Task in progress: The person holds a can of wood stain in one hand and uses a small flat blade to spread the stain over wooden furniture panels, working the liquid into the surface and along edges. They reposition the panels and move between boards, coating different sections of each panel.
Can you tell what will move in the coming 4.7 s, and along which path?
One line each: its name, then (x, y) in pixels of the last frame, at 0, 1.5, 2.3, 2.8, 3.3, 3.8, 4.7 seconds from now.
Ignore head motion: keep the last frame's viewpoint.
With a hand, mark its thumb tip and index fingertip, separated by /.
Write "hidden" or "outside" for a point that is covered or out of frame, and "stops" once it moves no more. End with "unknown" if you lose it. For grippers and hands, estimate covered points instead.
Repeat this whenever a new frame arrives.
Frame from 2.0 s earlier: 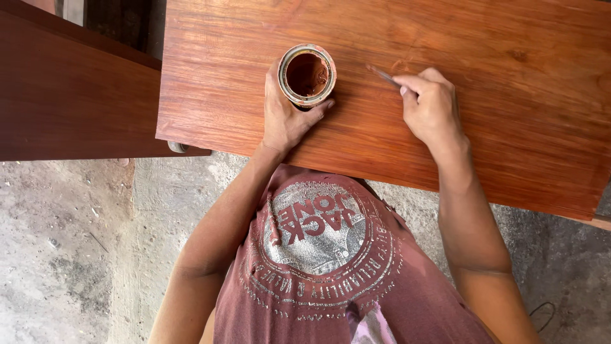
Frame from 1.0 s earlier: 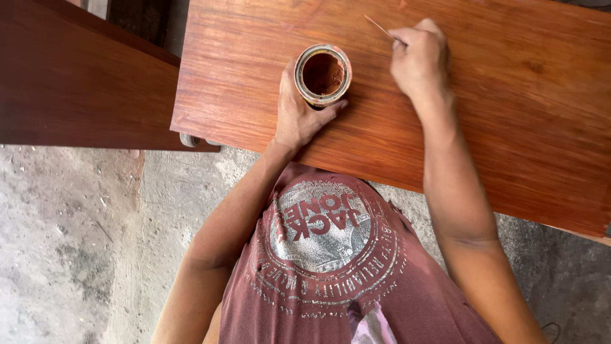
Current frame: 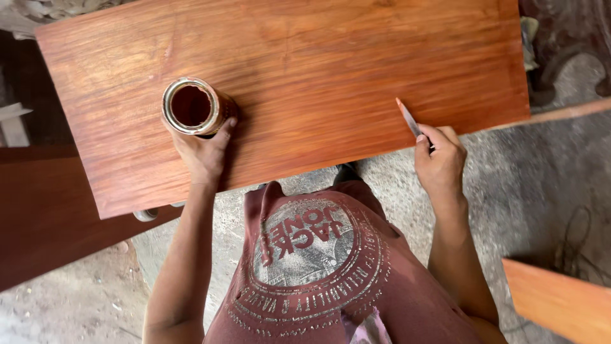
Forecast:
open can of reddish-brown wood stain: (198, 108) (259, 110) (236, 116) (315, 107) (347, 87) (380, 64) (384, 64)
small flat metal blade: (411, 120) (477, 50) (488, 80) (464, 134) (476, 127) (525, 114) (487, 119)
left hand: (233, 120)/(179, 99) (296, 120)/(239, 102) (272, 127)/(213, 113) (340, 134)/(299, 95) (370, 116)/(334, 76) (403, 98)/(368, 49) (407, 97)/(373, 49)
right hand: (422, 136)/(419, 123) (496, 65)/(490, 57) (508, 98)/(503, 89) (485, 146)/(477, 135) (497, 141)/(490, 130) (532, 139)/(535, 122) (507, 138)/(506, 121)

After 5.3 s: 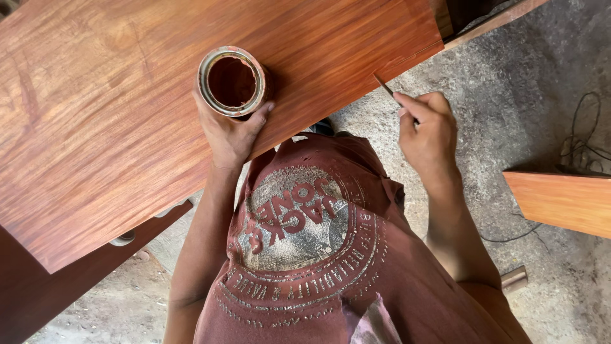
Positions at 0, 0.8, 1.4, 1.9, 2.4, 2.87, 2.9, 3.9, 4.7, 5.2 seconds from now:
open can of reddish-brown wood stain: (233, 82) (229, 81) (224, 83) (181, 148) (173, 180) (177, 179) (178, 178) (213, 207) (200, 215) (187, 228)
small flat metal blade: (388, 89) (402, 77) (388, 54) (318, 106) (305, 138) (308, 127) (293, 140) (184, 197) (155, 180) (144, 192)
left hand: (271, 104)/(213, 68) (267, 103)/(211, 71) (262, 109)/(200, 73) (221, 158)/(154, 146) (209, 185)/(147, 181) (217, 190)/(142, 172) (216, 190)/(144, 172) (232, 219)/(187, 205) (220, 223)/(174, 216) (210, 230)/(162, 231)
right hand: (412, 105)/(409, 91) (427, 93)/(421, 75) (398, 85)/(389, 72) (343, 119)/(333, 108) (326, 150)/(316, 137) (327, 146)/(312, 133) (320, 148)/(306, 136) (208, 195)/(189, 195) (179, 178)/(161, 181) (148, 180)/(140, 192)

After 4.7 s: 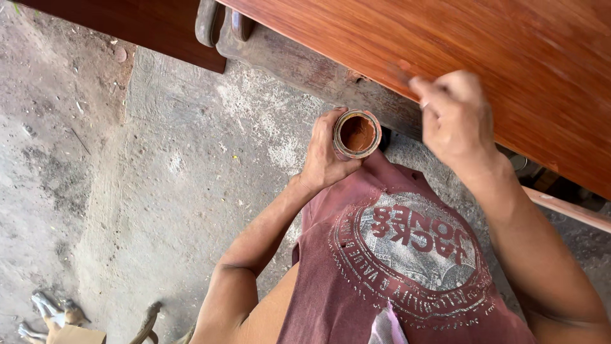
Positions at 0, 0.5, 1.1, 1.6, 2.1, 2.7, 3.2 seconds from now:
open can of reddish-brown wood stain: (357, 134) (343, 133) (331, 131) (344, 129) (356, 128) (384, 135) hidden
small flat metal blade: (403, 76) (387, 73) (406, 88) (394, 74) (369, 111) hidden hidden
left hand: (356, 156)/(342, 110) (350, 154)/(326, 111) (342, 152)/(312, 111) (352, 151)/(328, 108) (364, 150)/(341, 104) (393, 143)/(392, 111) (389, 132)/(385, 115)
right hand: (423, 100)/(411, 85) (410, 71)/(390, 70) (423, 73)/(401, 77) (423, 78)/(404, 77) (395, 111)/(377, 108) (415, 146)/(412, 133) (409, 120)/(410, 108)

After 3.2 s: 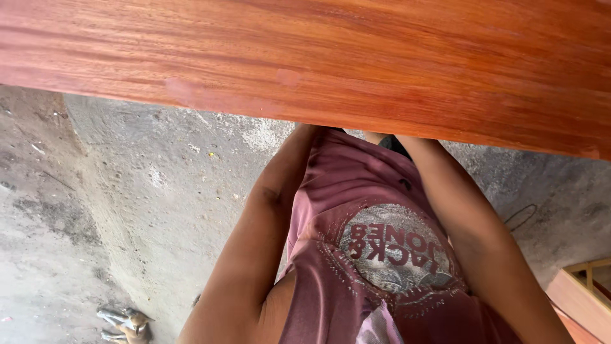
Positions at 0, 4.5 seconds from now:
large orange-brown wooden panel: (334, 48) outside
left hand: (352, 92)/(343, 69) outside

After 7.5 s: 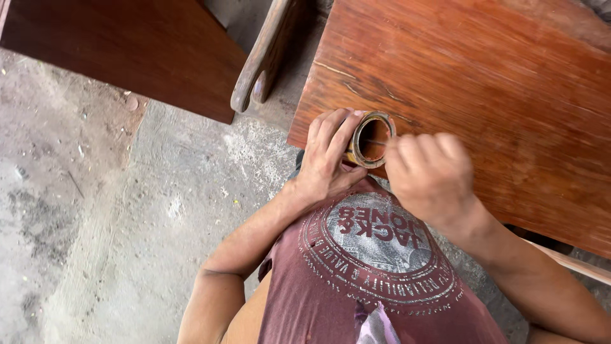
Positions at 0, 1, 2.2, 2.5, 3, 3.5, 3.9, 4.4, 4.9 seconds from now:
open can of reddish-brown wood stain: (370, 140) (353, 124) (354, 123) (352, 124) (352, 123) (311, 130) (310, 137) stops
small flat metal blade: (381, 143) (437, 45) (440, 16) outside (425, 5) (373, 50) (356, 86) (359, 84) (348, 80)
left hand: (360, 165)/(356, 114) (353, 149)/(332, 96) (354, 147)/(334, 96) (352, 149)/(332, 96) (352, 149)/(332, 97) (327, 145)/(289, 104) (325, 153)/(290, 111) stops
right hand: (400, 151)/(402, 139) (445, 61)/(436, 50) (452, 31)/(445, 18) (463, 9)/outside (447, 15)/(439, 3) (392, 62)/(386, 54) (377, 104)/(367, 90) (378, 103)/(369, 91) (367, 98)/(359, 84)

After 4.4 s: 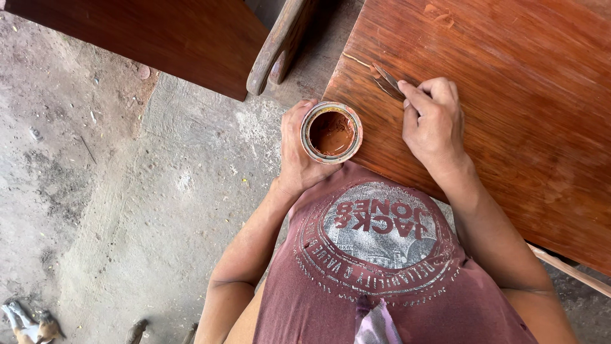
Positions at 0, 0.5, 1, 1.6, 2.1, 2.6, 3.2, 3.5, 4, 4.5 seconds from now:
open can of reddish-brown wood stain: (331, 133) (333, 133) (333, 131) (331, 132) (332, 133) (333, 132) (331, 134) (332, 133) (330, 133) (350, 128)
small flat metal blade: (389, 79) (376, 73) (369, 80) (359, 71) (379, 64) (367, 81) (387, 93) (389, 110) (396, 118) (428, 108)
left hand: (345, 153)/(314, 105) (347, 152)/(314, 105) (345, 152)/(313, 104) (345, 154)/(313, 107) (348, 154)/(313, 105) (348, 157)/(314, 106) (347, 155)/(312, 106) (347, 153)/(312, 106) (346, 150)/(310, 104) (358, 154)/(333, 100)
right hand: (407, 103)/(399, 88) (396, 96)/(389, 80) (388, 93)/(379, 79) (376, 85)/(366, 72) (389, 88)/(381, 76) (379, 98)/(371, 85) (405, 115)/(395, 101) (410, 120)/(403, 107) (415, 131)/(406, 115) (442, 132)/(439, 116)

